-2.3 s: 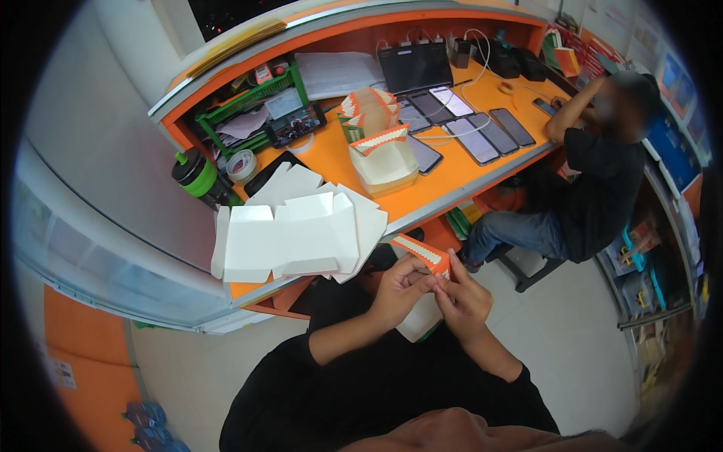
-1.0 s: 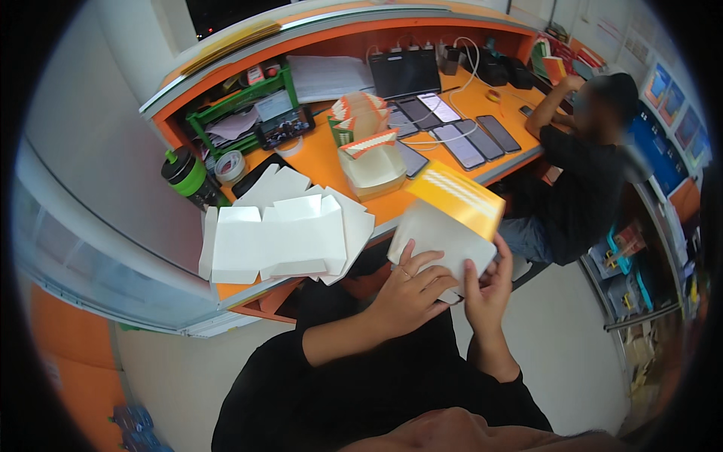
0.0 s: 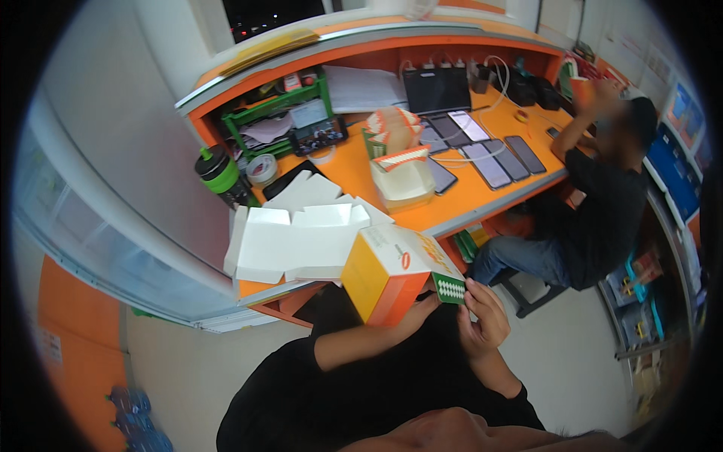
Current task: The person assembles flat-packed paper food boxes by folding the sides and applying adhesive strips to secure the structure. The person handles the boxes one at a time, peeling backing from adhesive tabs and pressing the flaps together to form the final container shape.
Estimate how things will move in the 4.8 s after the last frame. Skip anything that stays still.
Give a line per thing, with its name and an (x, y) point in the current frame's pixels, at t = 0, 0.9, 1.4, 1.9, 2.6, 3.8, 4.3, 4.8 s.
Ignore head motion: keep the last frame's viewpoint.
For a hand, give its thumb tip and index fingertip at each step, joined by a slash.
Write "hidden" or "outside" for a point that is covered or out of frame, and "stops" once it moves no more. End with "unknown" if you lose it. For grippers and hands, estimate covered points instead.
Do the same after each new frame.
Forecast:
printed paper food box: (398, 271) (389, 291) (382, 267) (383, 282) (387, 247) (411, 267) (458, 306) (454, 314)
left hand: (446, 295)/(448, 283) (435, 303)/(439, 279) (431, 300)/(434, 278) (426, 293)/(427, 271) (430, 289)/(432, 283) (435, 299)/(444, 275) (425, 283)/(449, 282) (434, 304)/(444, 262)
right hand: (463, 301)/(468, 296) (451, 300)/(457, 299) (444, 305)/(455, 298) (444, 300)/(450, 295) (448, 288)/(446, 289) (438, 321)/(452, 297) (458, 361)/(471, 305) (477, 311)/(483, 283)

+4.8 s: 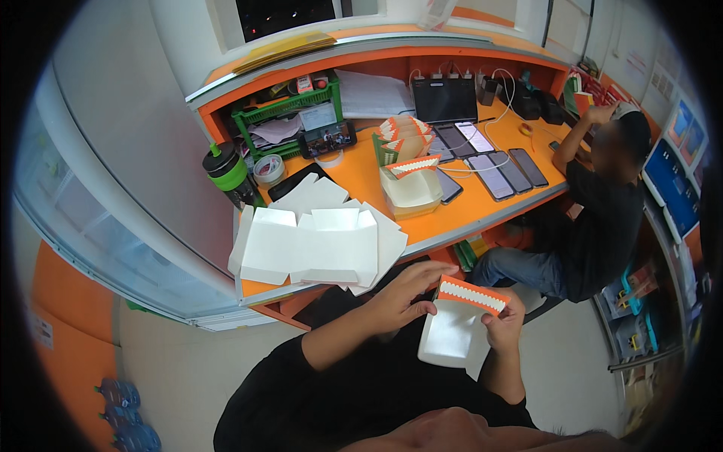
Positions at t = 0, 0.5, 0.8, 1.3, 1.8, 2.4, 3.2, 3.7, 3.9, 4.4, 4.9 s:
printed paper food box: (459, 321) (450, 330) (447, 333) (468, 308) (456, 308) (447, 179) (413, 170) (413, 184) stops
printed paper food box: (305, 245) (305, 245) (305, 245) (305, 245) (305, 245) (305, 245) (305, 245) (305, 245) (305, 245) (284, 245) (274, 257)
stack of nested paper food boxes: (407, 158) (407, 158) (407, 158) (407, 158) (407, 158) (407, 158) (394, 152) stops
left hand: (440, 311)/(451, 270) (456, 291)/(445, 292) (464, 293)/(448, 294) (457, 291)/(436, 296) (446, 296)/(444, 282) (388, 178)/(365, 122) (392, 174)/(378, 146) (380, 185)/(357, 156) (323, 249)/(319, 219) (309, 283)/(311, 277) (316, 297)/(311, 282)
right hand: (481, 318)/(486, 291) (479, 299)/(473, 299) (478, 293)/(480, 301) (503, 270)/(494, 273) (473, 282)/(467, 280) (454, 155)/(448, 146) (423, 144)/(421, 135) (428, 165)/(431, 154) (462, 193)/(465, 175) (461, 244)/(458, 238) (383, 280)/(381, 267)

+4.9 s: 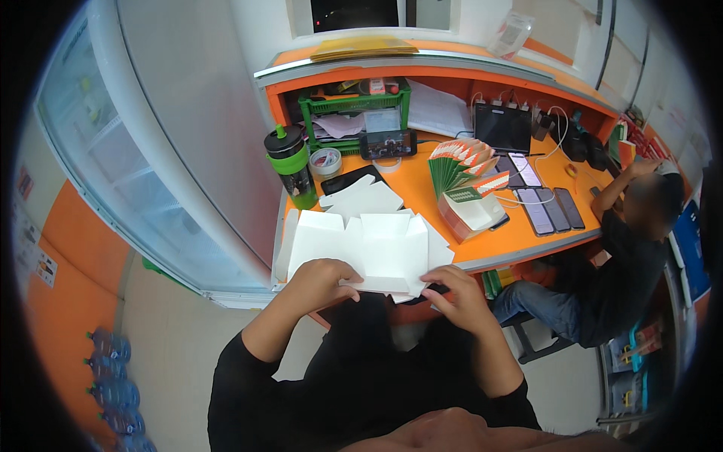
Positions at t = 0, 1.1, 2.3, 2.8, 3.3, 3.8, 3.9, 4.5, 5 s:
printed paper food box: (354, 252) (313, 243) (473, 271) (513, 364) (526, 340) (489, 342) (486, 348) (485, 326) (479, 326)
left hand: (356, 296)/(354, 281) (363, 298)/(367, 273) (368, 291)/(355, 247) (495, 355)/(497, 339) (502, 326)/(502, 321) (487, 333)/(485, 329) (487, 340)/(485, 335) (494, 294)/(493, 302) (502, 301)/(505, 286)
right hand: (428, 292)/(429, 279) (394, 261)/(399, 258) (544, 308)/(540, 306) (521, 354)/(522, 337) (537, 326)/(538, 312) (521, 327)/(514, 326) (510, 330)/(505, 330) (492, 316)/(508, 295) (495, 317)/(517, 296)

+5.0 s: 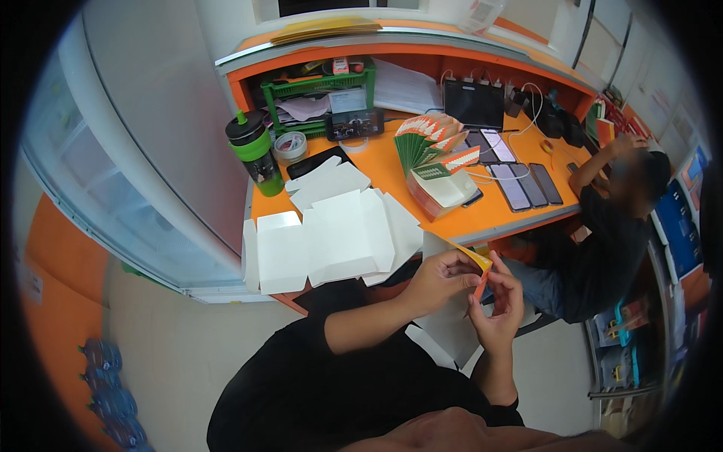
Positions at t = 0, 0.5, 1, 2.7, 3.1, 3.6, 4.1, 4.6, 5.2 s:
printed paper food box: (452, 307) (451, 300) (448, 292) (447, 263) (458, 280) (449, 270) (453, 286) (451, 283) (445, 291)
left hand: (477, 280)/(480, 264) (466, 274)/(471, 264) (464, 272)/(468, 261) (469, 312)/(483, 284) (469, 301)/(472, 287) (466, 299)/(471, 289) (471, 305)/(474, 295) stops
right hand: (471, 297)/(493, 274) (478, 281)/(485, 272) (480, 281)/(480, 276) (487, 284)/(499, 273) (482, 297)/(490, 301) (473, 307)/(481, 302) (480, 302)/(482, 296) (479, 302)/(480, 296) (478, 310)/(481, 301)

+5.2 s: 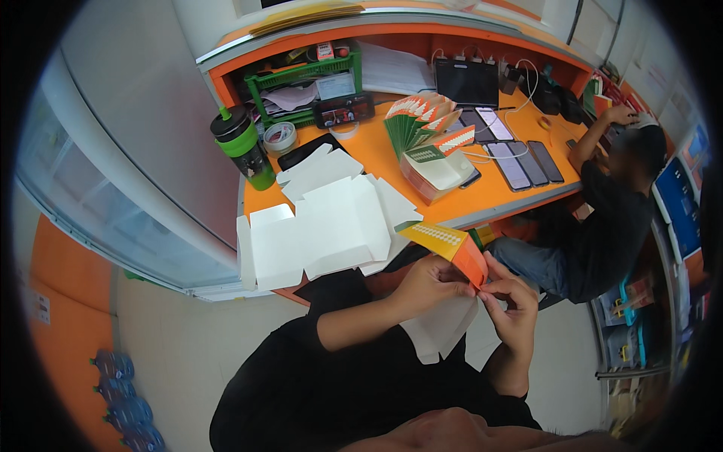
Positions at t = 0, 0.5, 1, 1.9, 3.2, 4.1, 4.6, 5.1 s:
printed paper food box: (445, 277) (459, 284) (501, 276) (440, 248) (429, 275) (422, 287) (417, 259) (408, 268)
left hand: (471, 291)/(473, 276) (485, 307)/(487, 287) (474, 318)/(476, 316) (495, 309)/(493, 270) (425, 282)/(455, 281) (401, 251)/(447, 252) (413, 259)/(441, 241) (401, 262)/(424, 238)
right hand: (480, 296)/(482, 286) (502, 302)/(499, 299) (559, 290)/(552, 274) (495, 300)/(508, 280) (486, 312)/(492, 299) (484, 301)/(487, 289) (475, 288)/(477, 274) (468, 285)/(469, 271)

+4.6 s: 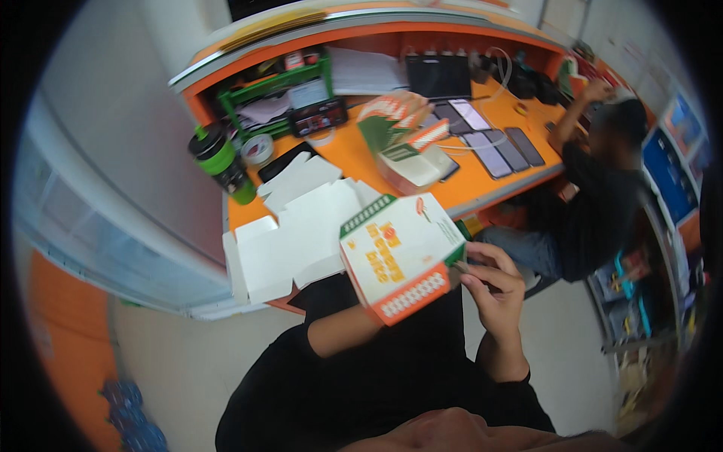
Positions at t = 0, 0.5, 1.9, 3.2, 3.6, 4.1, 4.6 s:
printed paper food box: (402, 258) (394, 267) (399, 282) (474, 247) (482, 245) (470, 250) (448, 264)
left hand: (398, 258)/(425, 237) (388, 262)/(408, 236) (378, 251)/(417, 243) (445, 289)/(454, 274) (439, 289)/(445, 281) (448, 286)/(448, 282) (452, 275)/(453, 249)
right hand: (462, 280)/(463, 266) (455, 278)/(455, 264) (450, 277)/(457, 271) (470, 265)/(477, 245) (483, 260)/(485, 239) (471, 266)/(471, 248) (468, 271)/(471, 260)

